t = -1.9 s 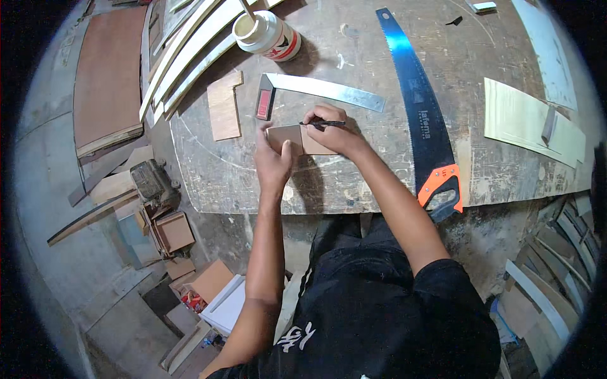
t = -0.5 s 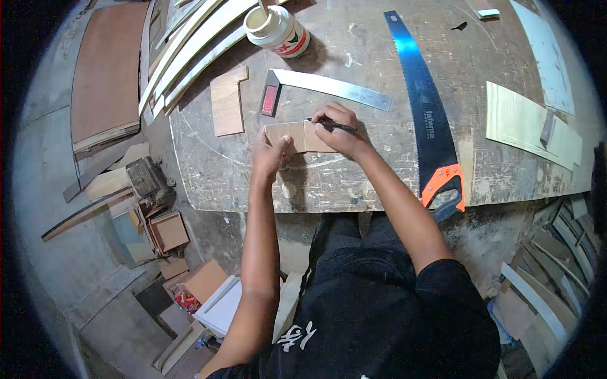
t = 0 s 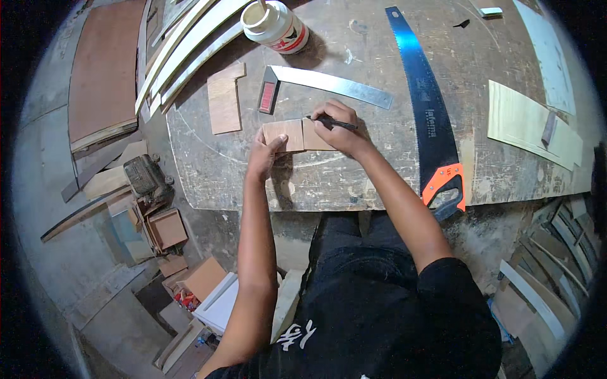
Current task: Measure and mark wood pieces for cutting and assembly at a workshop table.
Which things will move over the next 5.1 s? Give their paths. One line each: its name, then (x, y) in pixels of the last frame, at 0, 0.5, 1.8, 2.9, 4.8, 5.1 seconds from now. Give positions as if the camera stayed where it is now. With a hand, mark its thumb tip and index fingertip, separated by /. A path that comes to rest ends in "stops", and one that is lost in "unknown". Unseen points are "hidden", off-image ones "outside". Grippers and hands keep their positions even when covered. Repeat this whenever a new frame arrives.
black pencil: (333, 122) (332, 121) (331, 122) (330, 123) (335, 141) (333, 142)
small rectangular plywood piece: (284, 135) (283, 136) (290, 133) (291, 134) (322, 156) (321, 156)
left hand: (285, 135)/(279, 128) (283, 135)/(280, 127) (293, 136)/(296, 130) (293, 135)/(297, 130) (335, 169)/(308, 136) (330, 171)/(309, 136)
right hand: (320, 123)/(320, 117) (321, 123)/(320, 116) (318, 123)/(318, 116) (317, 124)/(317, 117) (316, 157)/(328, 136) (314, 159)/(327, 137)

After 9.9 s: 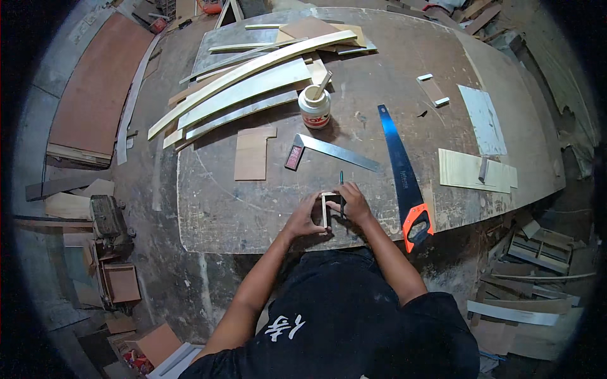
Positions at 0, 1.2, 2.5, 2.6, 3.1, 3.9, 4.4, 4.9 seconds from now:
black pencil: (341, 194) (341, 194) (362, 215) (358, 209) (354, 201) stops
right hand: (329, 203)/(336, 191) (329, 202)/(336, 191) (339, 210)/(342, 207) (336, 208)/(339, 205) (333, 202)/(336, 200) stops

